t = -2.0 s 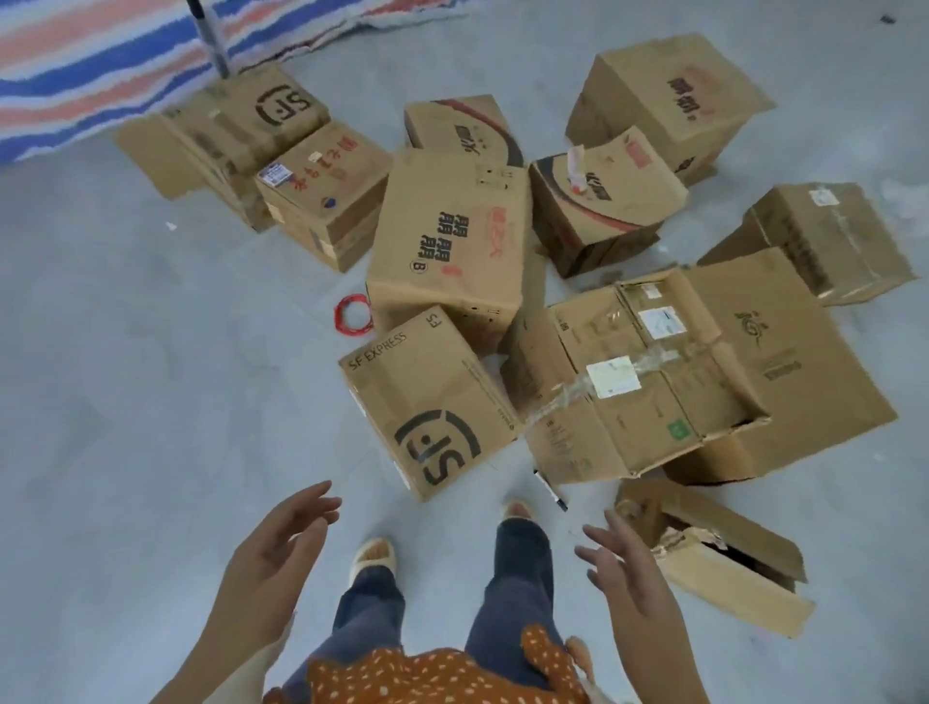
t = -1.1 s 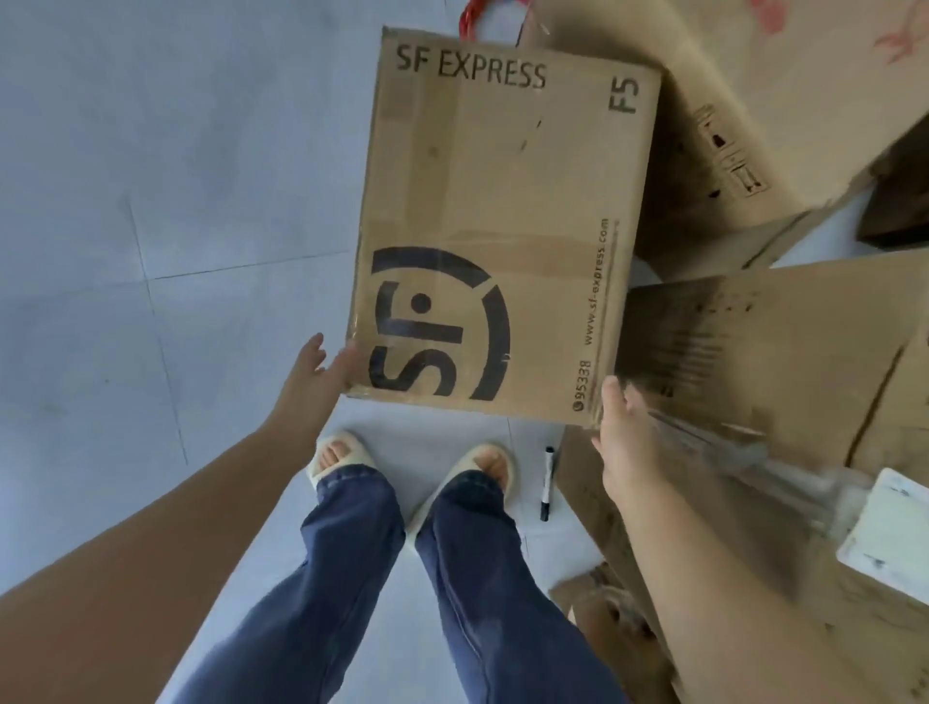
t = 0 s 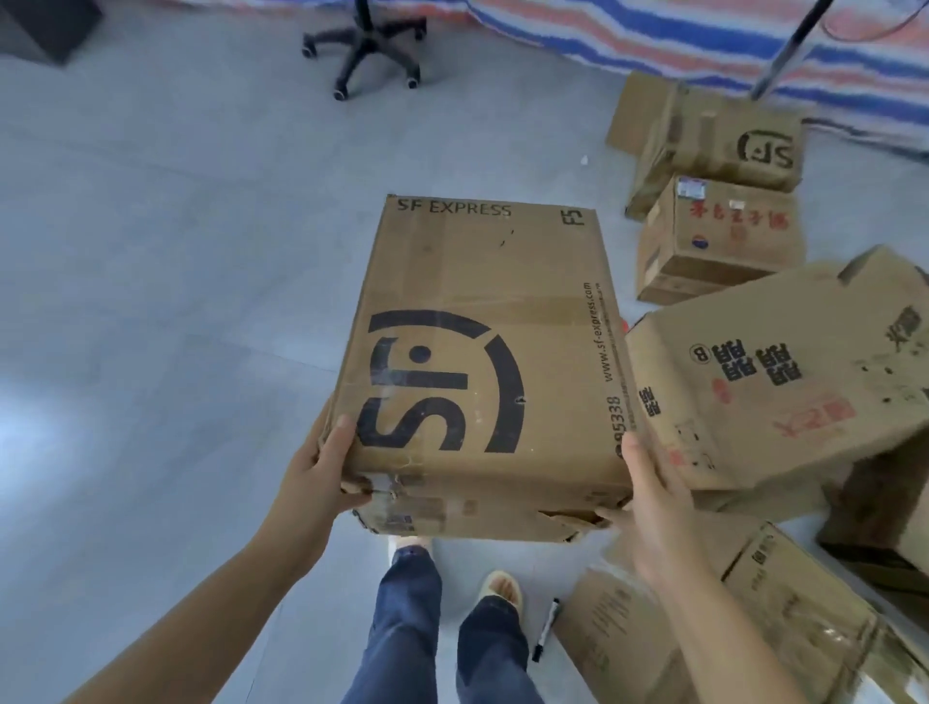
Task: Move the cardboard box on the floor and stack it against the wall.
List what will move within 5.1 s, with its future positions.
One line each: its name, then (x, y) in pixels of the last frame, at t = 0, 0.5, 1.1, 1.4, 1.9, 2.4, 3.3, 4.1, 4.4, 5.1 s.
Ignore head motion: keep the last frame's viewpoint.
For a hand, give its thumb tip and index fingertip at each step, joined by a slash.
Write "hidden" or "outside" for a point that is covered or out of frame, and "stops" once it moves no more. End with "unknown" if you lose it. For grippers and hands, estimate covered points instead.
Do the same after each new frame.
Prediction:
SF Express cardboard box: (482, 363) (206, 333) outside outside outside outside outside outside outside outside
left hand: (349, 423)/(363, 396) outside outside outside outside outside outside outside outside outside
right hand: (627, 427)/(628, 407) (359, 339)/(358, 299) outside outside outside outside outside outside outside outside

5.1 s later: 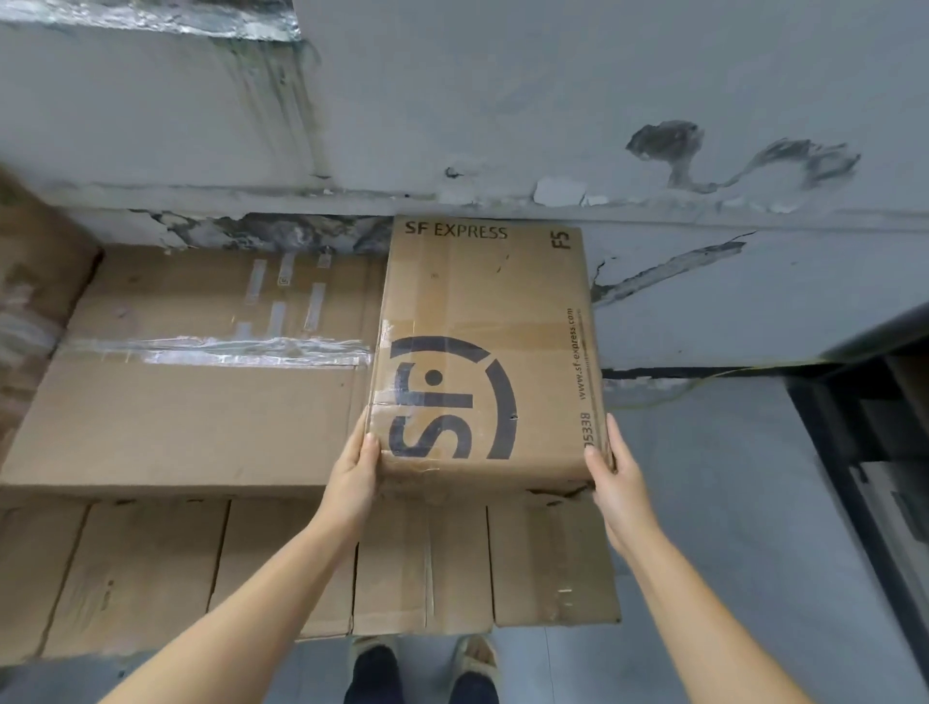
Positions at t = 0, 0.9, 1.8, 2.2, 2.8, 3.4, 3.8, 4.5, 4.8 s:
left hand: (371, 431)/(373, 399) outside/(330, 610) outside outside unknown
right hand: (586, 446)/(606, 411) outside/(659, 626) outside unknown

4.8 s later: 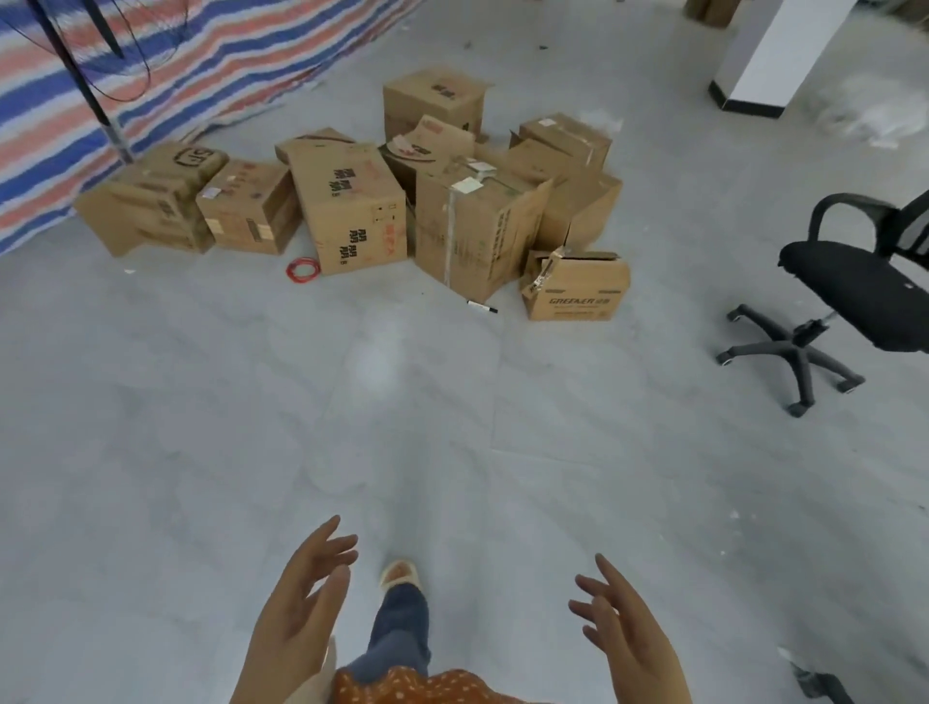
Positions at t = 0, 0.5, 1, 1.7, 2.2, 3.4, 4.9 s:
large taped cardboard box with white label and green mark: (466, 232) (466, 232) (466, 232) (466, 232) (466, 232) (451, 240) (332, 125)
left hand: (350, 553)/(349, 523) (347, 341)/(358, 308) (432, 212)/(439, 179) (398, 96)/(403, 81) (433, 98)/(439, 88) (442, 165)/(430, 180) (285, 92)/(287, 106)
right hand: (592, 602)/(584, 558) (495, 311)/(510, 327) (547, 225)/(541, 207) (485, 145)/(483, 133) (509, 111)/(511, 127) (508, 202)/(498, 220) (417, 69)/(411, 78)

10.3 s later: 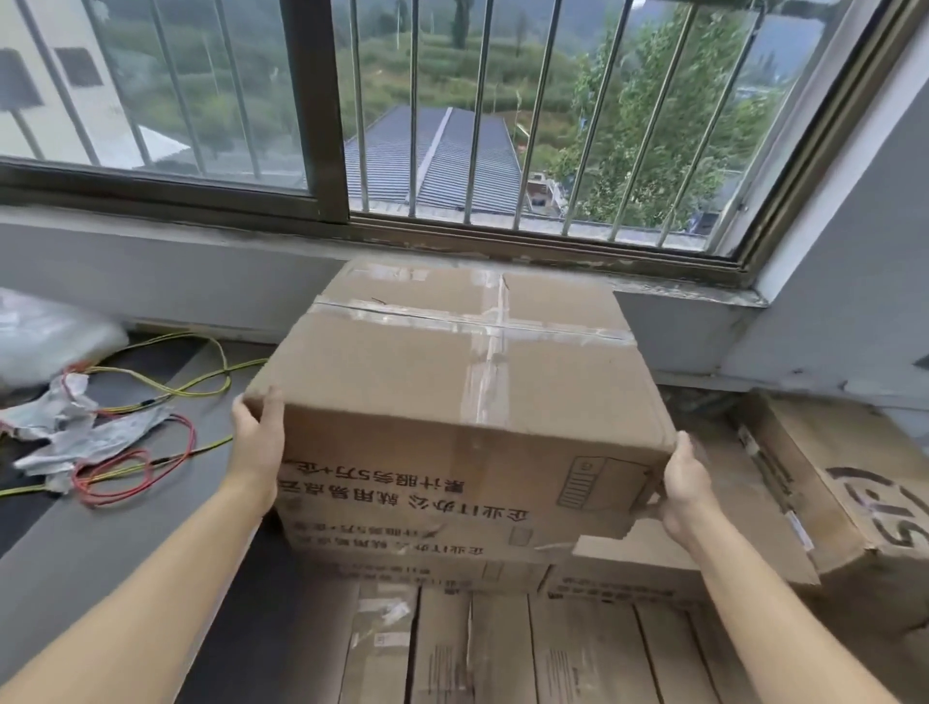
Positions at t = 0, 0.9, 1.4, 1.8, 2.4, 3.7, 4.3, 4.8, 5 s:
large taped cardboard box with white label and green mark: (467, 404) (445, 379) (429, 398) (429, 398) (429, 398) hidden hidden hidden hidden
left hand: (274, 379)/(260, 382) (256, 385)/(243, 392) (187, 600)/(211, 547) outside unknown
right hand: (675, 430)/(640, 438) (643, 409)/(609, 416) (583, 678)/(587, 592) outside unknown

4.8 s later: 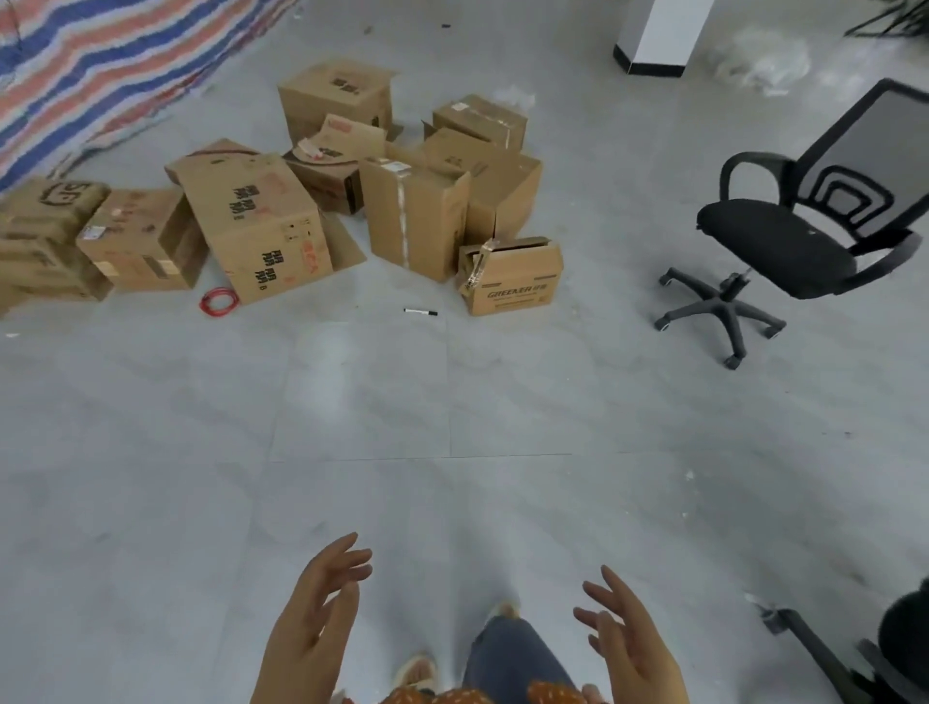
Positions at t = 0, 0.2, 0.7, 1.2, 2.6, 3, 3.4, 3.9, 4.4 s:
small cardboard box with half-open flaps: (511, 276) (511, 276) (511, 276) (511, 276) (508, 270) (515, 253) (512, 194) (508, 145) (528, 188)
left hand: (352, 585)/(376, 541) (381, 471)/(399, 435) (493, 270)/(504, 241) (526, 127)/(519, 126) (479, 268)/(472, 277) (482, 245)/(475, 250) (478, 189)/(470, 191) (502, 145)/(487, 153) (579, 203)/(564, 225)
right hand: (598, 616)/(591, 573) (592, 501)/(587, 469) (630, 267)/(632, 264) (626, 205)/(625, 182) (553, 258)/(552, 262) (558, 236)/(559, 243) (560, 170)/(558, 175) (553, 102)/(543, 108) (534, 117)/(524, 124)

